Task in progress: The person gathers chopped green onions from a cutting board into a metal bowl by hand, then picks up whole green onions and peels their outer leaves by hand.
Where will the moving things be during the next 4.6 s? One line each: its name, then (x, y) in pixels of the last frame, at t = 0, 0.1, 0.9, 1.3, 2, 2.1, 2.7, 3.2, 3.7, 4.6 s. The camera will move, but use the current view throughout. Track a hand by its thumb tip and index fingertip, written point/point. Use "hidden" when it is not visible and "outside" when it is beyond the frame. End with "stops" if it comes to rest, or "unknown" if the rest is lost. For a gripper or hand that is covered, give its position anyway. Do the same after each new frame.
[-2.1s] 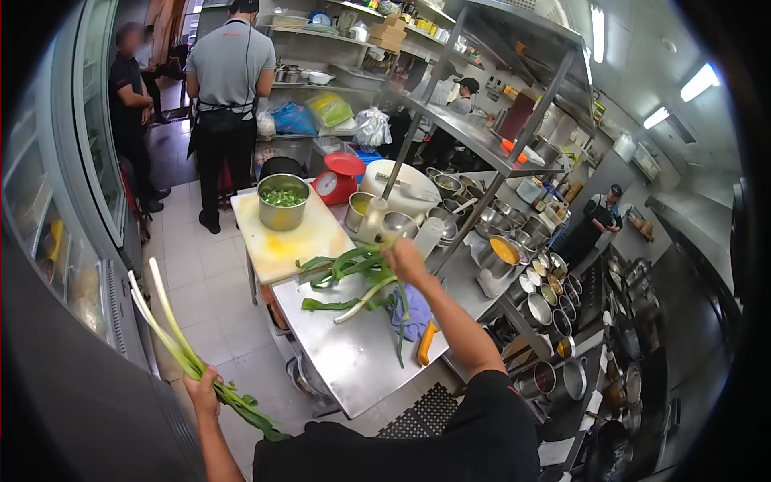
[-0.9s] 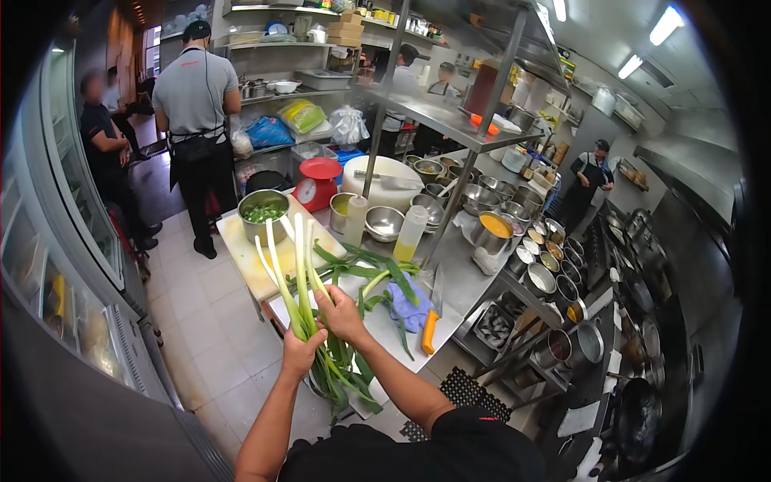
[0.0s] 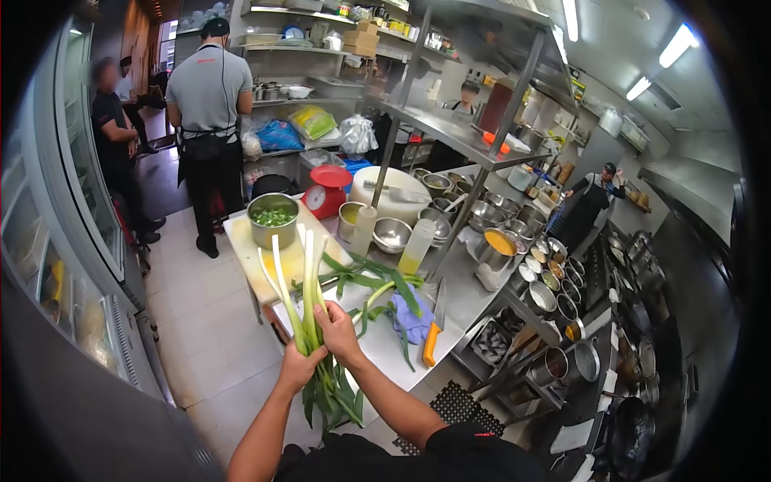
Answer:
bunch of whole green onions: (308, 331) (308, 330) (295, 328) (302, 329) (306, 324) (305, 326) (312, 332) (309, 317) (277, 309) (231, 370)
left hand: (325, 347)/(320, 335) (324, 345)/(318, 334) (312, 336)/(307, 323) (318, 341)/(307, 316) (324, 341)/(318, 322) (322, 341)/(316, 322) (332, 356)/(329, 343) (327, 348)/(318, 337) (297, 323)/(295, 323) (256, 383)/(256, 383)
right hand: (315, 306)/(310, 307) (314, 307)/(308, 308) (319, 311)/(313, 303) (312, 315)/(307, 306) (313, 312)/(306, 304) (306, 317)/(303, 304) (294, 319)/(291, 306) (295, 291)/(296, 287) (351, 296)/(347, 282) (354, 324)/(350, 320)

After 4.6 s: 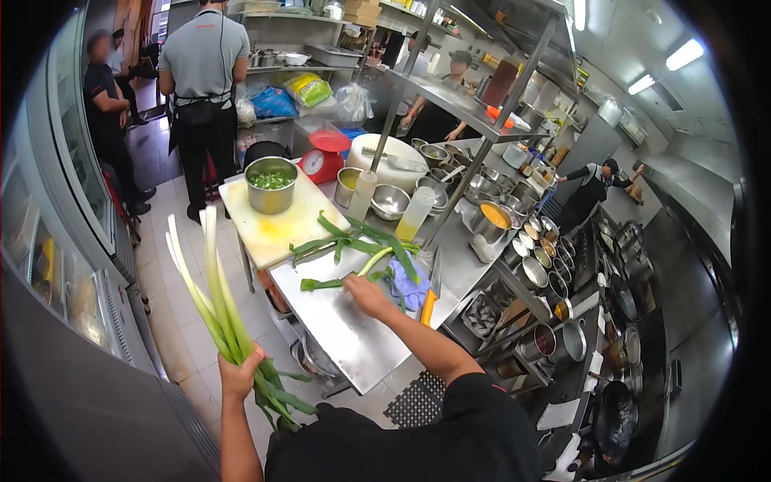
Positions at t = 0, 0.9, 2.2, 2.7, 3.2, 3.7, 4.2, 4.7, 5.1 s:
bunch of whole green onions: (233, 337) (268, 306) (314, 298) (286, 293) (244, 295) (222, 311) (219, 325) (247, 325) (257, 323)
single whole green onion: (379, 255) (429, 217) (322, 267) hidden hidden hidden hidden hidden hidden
long flat green onion leaf: hidden hidden (427, 263) (427, 263) (402, 253) (409, 274) (407, 293) (361, 317) (353, 336)
left hand: (258, 350)/(258, 351) (296, 318)/(295, 317) (340, 313)/(329, 299) (312, 308)/(304, 294) (269, 304)/(260, 287) (246, 318)/(239, 300) (243, 331)/(238, 314) (271, 334)/(266, 320) (281, 331)/(275, 316)
right hand: (354, 288)/(349, 285) (465, 127)/(448, 115) (318, 185)/(305, 187) (357, 211)/(351, 212) (419, 268)/(416, 263) (413, 255)/(406, 250) (384, 261)/(381, 256) (349, 290)/(341, 285) (320, 301)/(313, 290)

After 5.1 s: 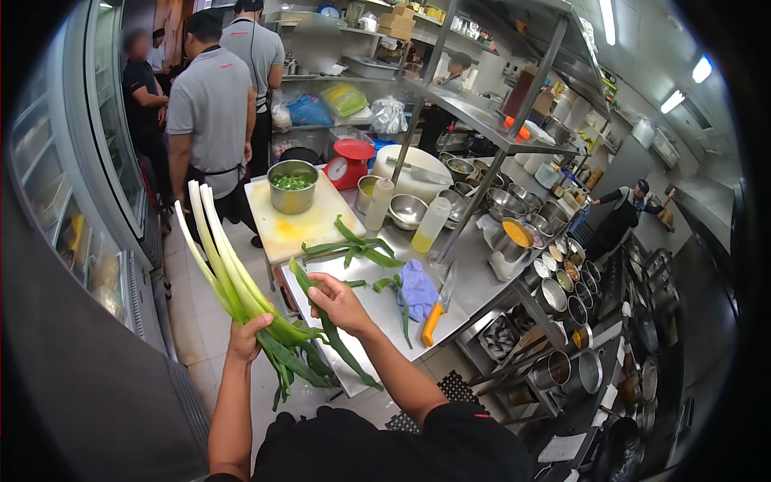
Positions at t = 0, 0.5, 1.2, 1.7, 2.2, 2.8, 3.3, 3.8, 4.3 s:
bunch of whole green onions: (248, 306) (251, 301) (250, 310) (251, 299) (195, 305) (202, 329) (208, 325) (209, 301) (226, 313)
long flat green onion leaf: (329, 328) (305, 331) (301, 337) (303, 332) (296, 352) (293, 364) (291, 363) (290, 357) (300, 376)
branching green onion leaves: (347, 248) (347, 248) (347, 248) (347, 248) (347, 247) (356, 254) (343, 258) (355, 203) (324, 222)
left hand: (268, 316)/(267, 303) (271, 313)/(268, 295) (269, 317)/(269, 300) (275, 309)/(269, 292) (216, 309)/(211, 301) (221, 331)/(214, 321) (229, 331)/(222, 321) (230, 306)/(225, 293) (245, 320)/(247, 309)
right hand: (310, 294)/(306, 283) (280, 299)/(279, 290) (284, 290)/(280, 288) (276, 285)/(279, 282) (378, 247)/(380, 249) (382, 259)/(382, 258) (330, 254)/(331, 250) (371, 174)/(365, 171) (331, 182)/(324, 180)

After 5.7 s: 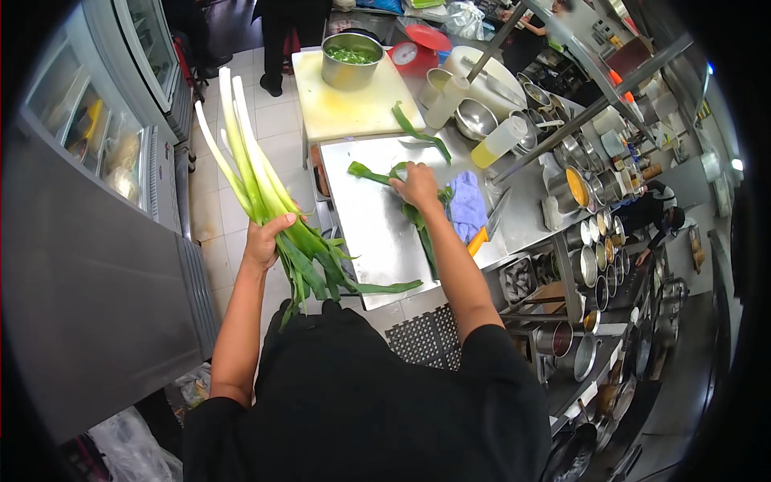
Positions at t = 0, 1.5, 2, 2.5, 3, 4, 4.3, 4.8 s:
bunch of whole green onions: (270, 205) (276, 174) (268, 187) (266, 186) (284, 174) (178, 181) (140, 254) (182, 311)
branching green onion leaves: (416, 207) (342, 178) (314, 189) (315, 200) (339, 196) (267, 190) (220, 236) (239, 286)
short green onion leaf piece: (375, 176) (353, 196) hidden hidden hidden hidden hidden hidden
thin bent green onion leaf: (446, 195) (446, 195) (446, 195) (446, 195) (446, 195) (447, 227) (443, 193) (403, 155)
curved green onion leaf: (419, 134) (419, 134) (419, 134) (419, 134) (419, 134) (419, 134) (419, 134) (401, 114)
left hand: (291, 217)/(294, 204) (299, 194)/(309, 171) (291, 203)/(296, 174) (292, 202)/(292, 177) (308, 185)/(307, 157) (199, 185)/(210, 172) (159, 258)/(165, 240) (199, 309)/(203, 299)
right hand: (404, 174)/(411, 170) (336, 175)/(340, 146) (307, 189)/(306, 172) (314, 185)/(304, 176) (325, 164)/(313, 149) (434, 183)/(423, 174) (431, 146)/(430, 146) (390, 108)/(397, 102)

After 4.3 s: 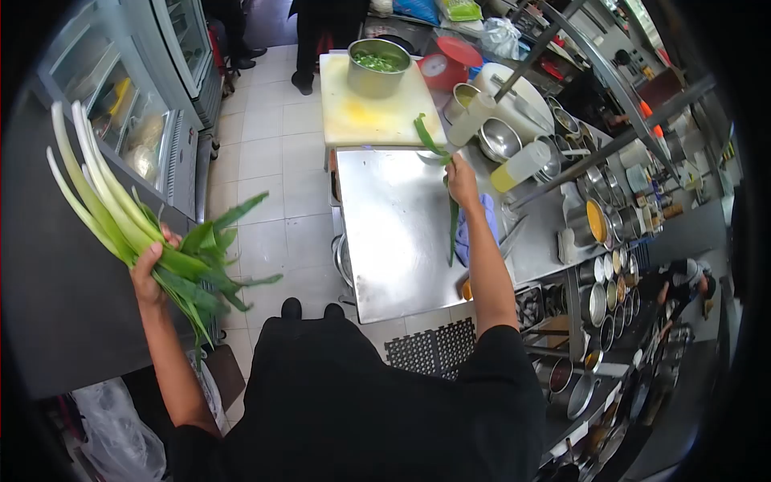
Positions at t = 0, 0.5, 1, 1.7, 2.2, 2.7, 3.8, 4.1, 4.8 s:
bunch of whole green onions: (139, 239) (175, 298) (168, 250) (139, 298) (135, 301) (136, 209) (199, 71) (194, 64) (217, 62)
branching green onion leaves: (211, 235) (234, 288) hidden hidden hidden hidden hidden hidden hidden
thin bent green onion leaf: (454, 214) (420, 170) (244, 240) (147, 314) hidden hidden hidden hidden hidden
curved green onion leaf: (430, 142) (424, 128) (258, 199) (162, 267) hidden hidden hidden hidden hidden
left hand: (156, 245)/(165, 228) (191, 299)/(197, 289) (183, 250)/(185, 240) (148, 302)/(143, 282) (151, 307)/(146, 289) (164, 209)/(158, 190) (209, 74)/(212, 68) (203, 66)/(204, 62) (223, 63)/(227, 61)
right hand: (448, 164)/(447, 163) (412, 120)/(420, 114) (229, 198)/(226, 187) (151, 280)/(143, 266) (143, 298)/(140, 275) (146, 209)/(142, 206) (332, 94)/(340, 96) (338, 88)/(341, 91) (395, 74)/(393, 84)

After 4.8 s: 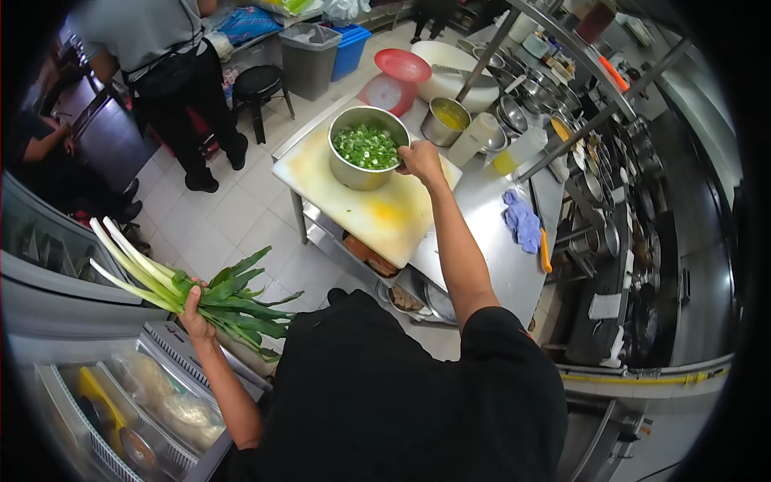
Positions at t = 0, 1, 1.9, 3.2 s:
bunch of whole green onions: (183, 293) (193, 268) (164, 303) (186, 283)
metal pot of chopped green onions: (366, 148) (489, 201) stops
left hand: (194, 288)/(189, 278) (207, 266)/(204, 255) (182, 298)/(174, 288) (207, 282)/(204, 273)
right hand: (404, 149)/(405, 160) (475, 245)/(474, 248) (361, 213)/(363, 212) (419, 175)/(422, 177)

